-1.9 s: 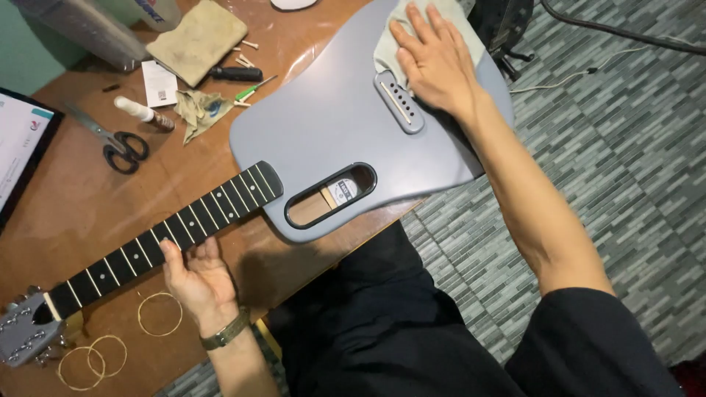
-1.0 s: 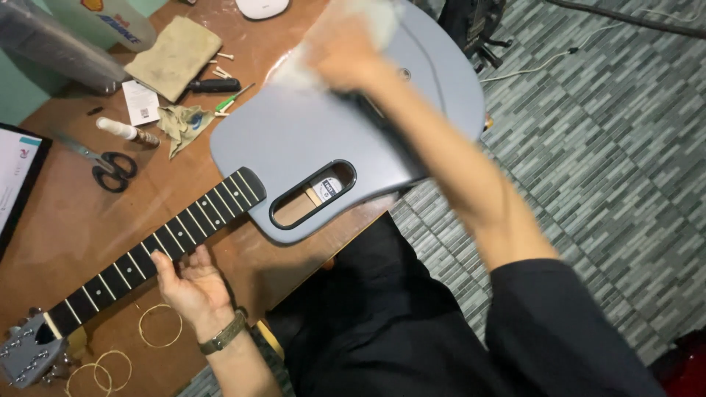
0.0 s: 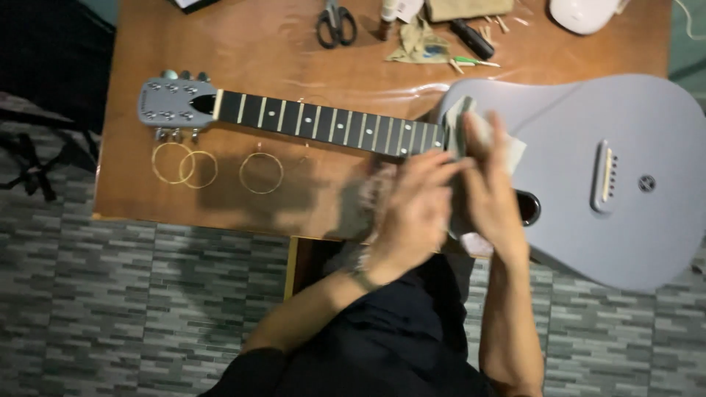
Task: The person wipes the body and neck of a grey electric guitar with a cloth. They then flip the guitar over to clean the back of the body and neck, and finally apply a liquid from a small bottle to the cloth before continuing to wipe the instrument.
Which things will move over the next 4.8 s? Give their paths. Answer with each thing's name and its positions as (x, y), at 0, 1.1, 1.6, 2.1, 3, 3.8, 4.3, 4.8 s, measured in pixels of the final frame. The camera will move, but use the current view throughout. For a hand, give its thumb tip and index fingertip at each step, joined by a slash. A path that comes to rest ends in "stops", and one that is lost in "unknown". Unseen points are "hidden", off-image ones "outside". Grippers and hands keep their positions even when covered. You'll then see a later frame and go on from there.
grey guitar: (535, 160) (546, 157) (479, 145) (481, 140) (481, 139) (481, 138) (486, 142) (507, 154)
pale green cleaning cloth: (485, 141) (449, 142) (360, 137) (248, 118) (244, 119) (245, 113) (363, 136) (400, 136)
left hand: (446, 188)/(461, 162) (426, 107)/(420, 84) (426, 149)/(414, 106) (249, 104)/(196, 85) (292, 127)/(268, 94) (299, 128)/(251, 95) (427, 175)/(412, 128) (456, 159)/(447, 107)
right hand: (462, 164)/(490, 112) (480, 128)/(505, 97) (481, 176)/(500, 143) (473, 176)/(500, 143) (469, 176)/(499, 143) (468, 177)/(498, 143) (471, 175)/(501, 143) (453, 176)/(458, 136)

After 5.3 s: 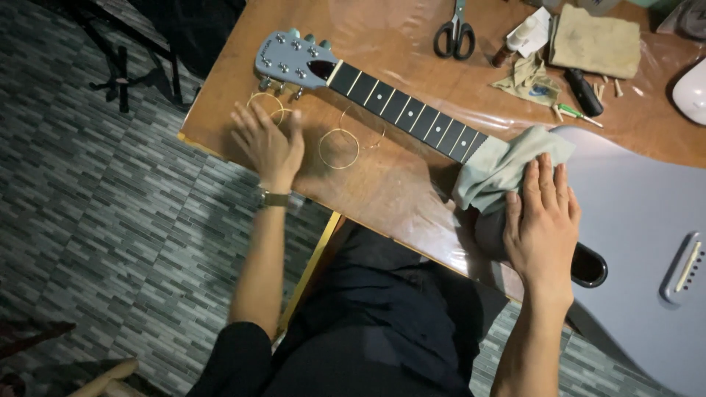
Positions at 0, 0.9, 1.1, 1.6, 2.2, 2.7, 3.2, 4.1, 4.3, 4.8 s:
grey guitar: (587, 204) (592, 205) (591, 202) (593, 203) (594, 203) (595, 200) (589, 201) (576, 192) stops
pale green cleaning cloth: (510, 168) (512, 167) (510, 167) (512, 167) (513, 166) (510, 167) (506, 161) (314, 64) (390, 97) (302, 62)
coiled gold guitar string: (265, 110) (369, 51) (357, 42) (327, 23) stops
coiled gold guitar string: (285, 124) hidden hidden (328, 27) stops
coiled gold guitar string: (339, 149) (414, 75) (401, 63) (384, 38) (365, 21) stops
left hand: (301, 113)/(257, 102) (418, 71)/(380, 37) (406, 54)/(367, 24) (433, 64)/(407, 27) (407, 29)/(395, 35) (392, 32)/(409, 5) (405, 102)/(396, 73) (392, 85)/(364, 45) (432, 115)/(407, 63) (361, 86)/(346, 48)
right hand: (513, 194)/(532, 162) (514, 195)/(534, 162) (512, 196)/(532, 163) (512, 195)/(533, 163) (512, 196)/(533, 162) (512, 195)/(533, 160) (476, 182)/(520, 148) (513, 227)/(558, 198) (512, 226)/(557, 198) (510, 228)/(553, 201)

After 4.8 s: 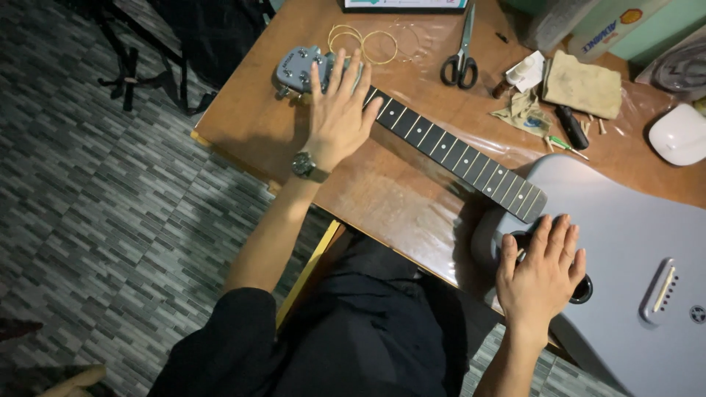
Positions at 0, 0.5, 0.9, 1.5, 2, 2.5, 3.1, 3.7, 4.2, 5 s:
pale green cleaning cloth: (329, 71) (325, 95) (352, 82) (379, 88) (325, 62) (339, 63) (352, 76) (334, 76) (338, 73) (343, 86)
left hand: (381, 97)/(369, 63) (310, 89)/(319, 70) (359, 104)/(364, 80) (394, 119)/(391, 86) (316, 70)/(316, 70) (336, 84)/(331, 100) (341, 92)/(346, 93) (336, 89)/(341, 73) (338, 92)/(341, 73) (338, 87)/(342, 81)

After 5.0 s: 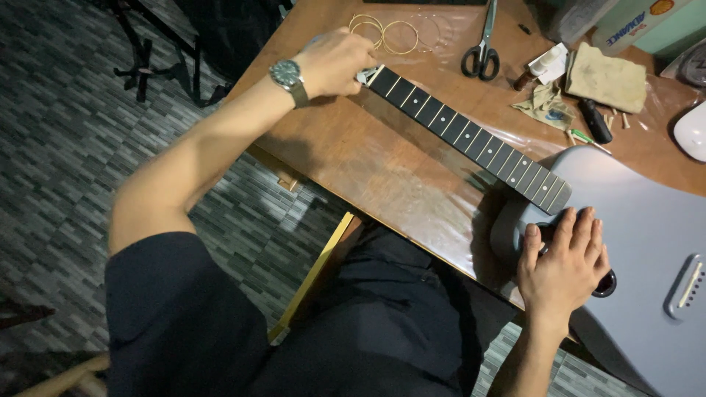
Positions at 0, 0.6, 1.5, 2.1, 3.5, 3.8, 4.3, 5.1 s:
pale green cleaning cloth: (365, 75) (343, 37) (313, 57) (315, 51) (307, 74) (313, 75) (311, 77) (303, 93)
left hand: (360, 76)/(365, 70) (353, 71)/(358, 65) (303, 49)/(309, 35) (300, 37)/(307, 36) (350, 43)/(340, 40) (349, 46)/(341, 47) (339, 46)/(336, 49) (325, 64)/(325, 59)

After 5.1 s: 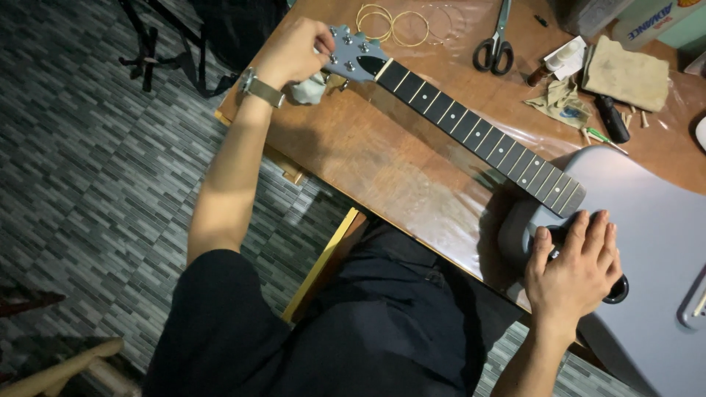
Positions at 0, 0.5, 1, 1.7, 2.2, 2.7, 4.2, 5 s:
pale green cleaning cloth: (309, 88) (314, 88) (321, 87) (324, 88) (324, 84) (318, 83) stops

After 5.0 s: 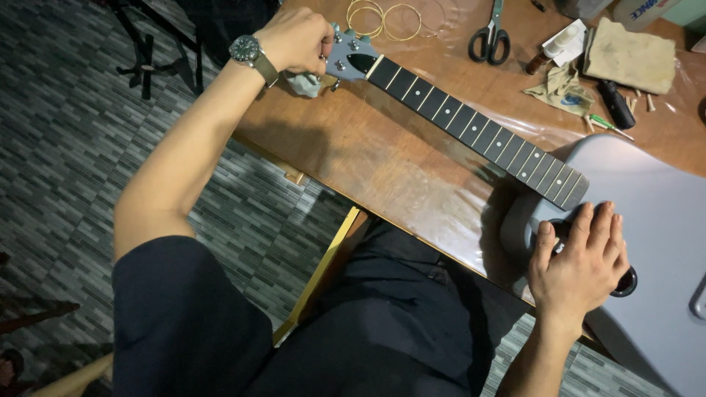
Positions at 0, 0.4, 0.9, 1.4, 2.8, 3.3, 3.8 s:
pale green cleaning cloth: (306, 85) (307, 86) (307, 88) (336, 95) (328, 99) (314, 106) (331, 101)
left hand: (320, 68)/(321, 58) (317, 67)/(323, 59) (319, 60)/(327, 51) (329, 59)/(322, 65) stops

